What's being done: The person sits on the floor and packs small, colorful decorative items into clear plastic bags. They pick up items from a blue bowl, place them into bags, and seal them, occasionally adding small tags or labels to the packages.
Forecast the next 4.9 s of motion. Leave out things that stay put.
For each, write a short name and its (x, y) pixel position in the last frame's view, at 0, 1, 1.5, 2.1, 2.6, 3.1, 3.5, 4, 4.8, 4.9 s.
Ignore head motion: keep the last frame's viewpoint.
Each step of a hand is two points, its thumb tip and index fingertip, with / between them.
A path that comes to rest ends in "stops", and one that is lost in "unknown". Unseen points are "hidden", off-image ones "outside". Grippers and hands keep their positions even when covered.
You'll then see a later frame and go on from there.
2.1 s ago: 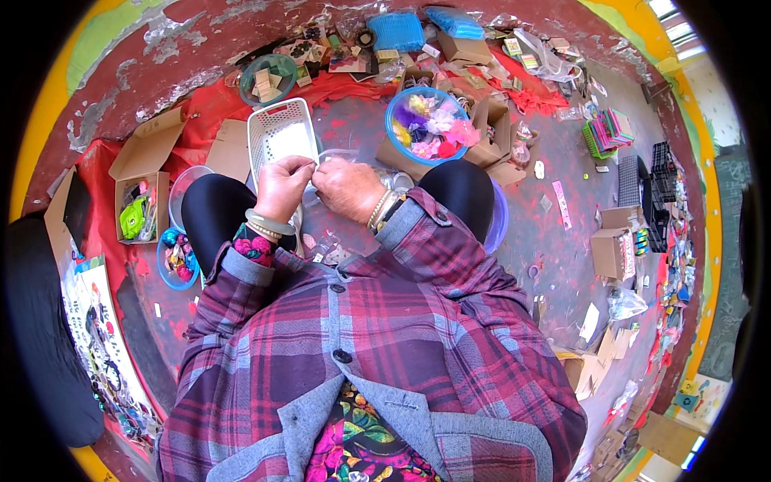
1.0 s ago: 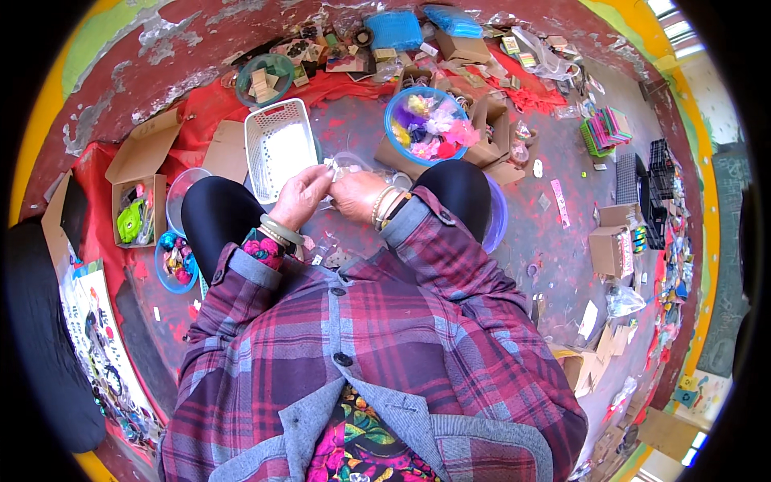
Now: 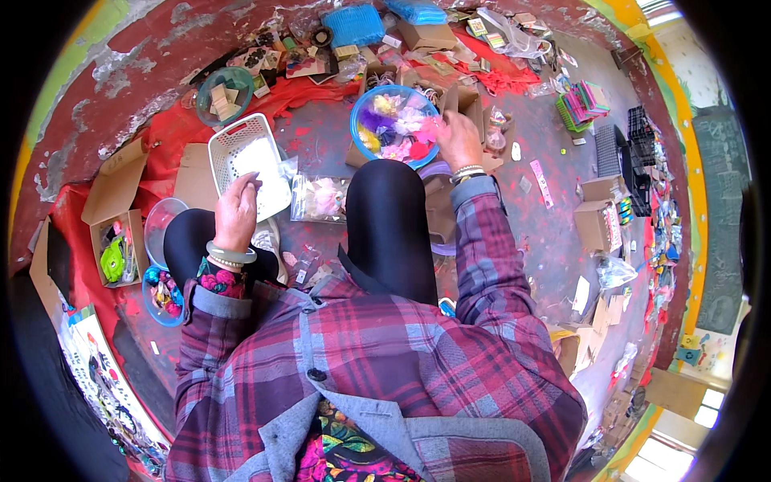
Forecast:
clear plastic bag: (279, 172) (283, 175) (288, 175) (298, 205) (294, 206) (295, 184) stops
pink fluffy pom-pom charm: (434, 128) (435, 118) (297, 170) (283, 183) (274, 193) (286, 193) (277, 203) (294, 209) (304, 210) (304, 210)
left hand: (247, 183)/(254, 174) (260, 185)/(268, 178) (268, 184)/(272, 176) (288, 189)/(290, 186) (277, 184)/(288, 172) (281, 186)/(292, 177) (278, 185)/(294, 177) (287, 190)/(304, 187) (262, 177)/(286, 179) (260, 177)/(285, 178)
right hand: (437, 133)/(444, 114) (453, 124)/(448, 128) (323, 173)/(336, 170) (290, 186)/(293, 181) (302, 177)/(286, 173) (302, 203)/(289, 196) (300, 205)/(289, 196) (307, 210)/(308, 206) (319, 159)/(328, 118) (315, 171)/(323, 136)

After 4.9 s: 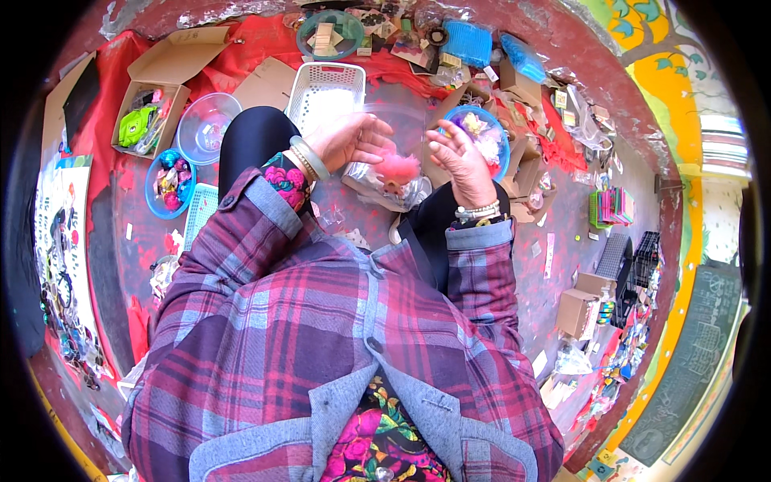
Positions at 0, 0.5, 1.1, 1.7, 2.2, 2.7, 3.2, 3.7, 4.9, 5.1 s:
clear plastic bag: (395, 142) (406, 135) (401, 133) (394, 122) (393, 122) (364, 99) (351, 97) (345, 96) (380, 160) (379, 153)
pink fluffy pom-pom charm: (396, 170) (402, 157) (399, 149) (391, 135) (388, 136) (363, 120) (352, 124) (347, 123) (375, 176) (375, 165)
left hand: (373, 119)/(390, 133) (390, 131)/(387, 138) (396, 152)/(405, 153) (384, 129)/(396, 120) (389, 140)/(403, 130) (367, 118)/(378, 109) (346, 102)/(361, 102) (312, 78)/(334, 82) (359, 140)/(364, 141) (358, 141)/(368, 141)
right hand: (433, 143)/(442, 120) (441, 132)/(425, 133) (436, 131)/(424, 127) (415, 143)/(410, 140) (408, 143)/(406, 140) (371, 137)/(367, 137) (361, 131)/(356, 131) (362, 139)/(357, 134) (430, 134)/(416, 133) (429, 132)/(412, 133)

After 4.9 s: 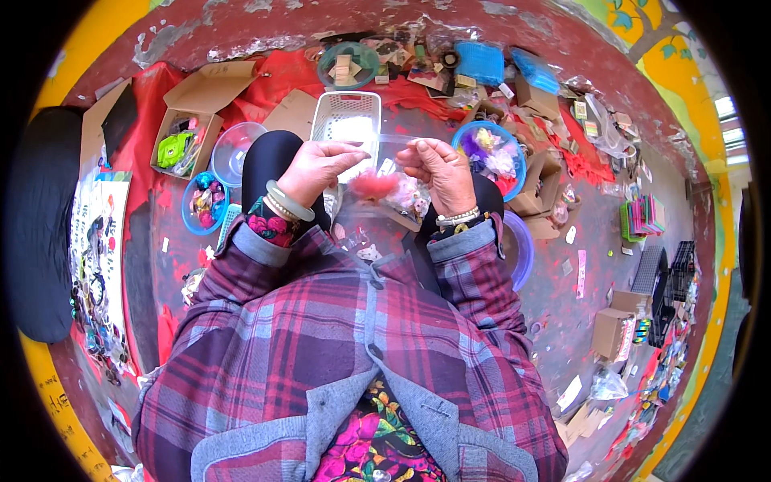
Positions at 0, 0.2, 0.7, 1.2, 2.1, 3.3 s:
clear plastic bag: (378, 171) (377, 164) (382, 165) (378, 191) (386, 193) (383, 175)
pink fluffy pom-pom charm: (375, 186) (374, 175) (378, 180) (377, 194) (387, 197) (379, 184)
thin adhesive backing strip: hidden hidden hidden hidden (399, 157) (509, 331)
left hand: (356, 153)/(364, 154) (354, 153)/(366, 153) (355, 145)/(369, 145) (377, 169)/(392, 161) (380, 181)/(391, 173) (351, 154)/(365, 151)
right hand: (423, 142)/(411, 144) (422, 141)/(408, 144) (430, 138)/(419, 139) (386, 169)/(388, 155) (408, 171)/(412, 166) (526, 329)/(523, 328)

